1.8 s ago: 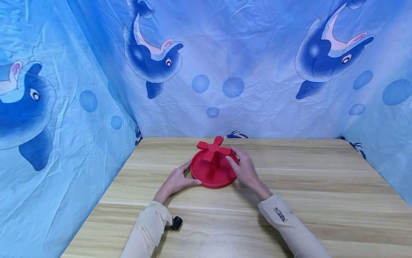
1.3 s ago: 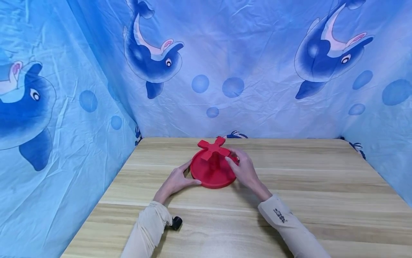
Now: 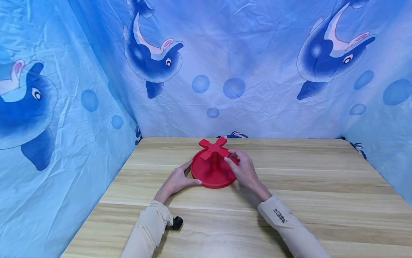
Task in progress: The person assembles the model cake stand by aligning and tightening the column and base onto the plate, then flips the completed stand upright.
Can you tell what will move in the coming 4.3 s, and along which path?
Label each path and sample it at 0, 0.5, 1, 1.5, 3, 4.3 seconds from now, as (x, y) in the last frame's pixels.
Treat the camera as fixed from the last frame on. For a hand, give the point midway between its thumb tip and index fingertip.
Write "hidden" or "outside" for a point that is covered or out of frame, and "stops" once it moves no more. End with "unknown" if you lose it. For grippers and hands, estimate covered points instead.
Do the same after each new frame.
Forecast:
red cross-shaped base with column: (214, 148) (214, 148) (214, 148) (214, 148) (230, 131) hidden
round red cake plate: (216, 168) (216, 168) (216, 168) (215, 169) (231, 155) (236, 156)
left hand: (193, 171) (191, 170) (191, 169) (193, 169) (204, 148) (206, 147)
right hand: (223, 156) (233, 159) (234, 169) (233, 169) (251, 151) (257, 150)

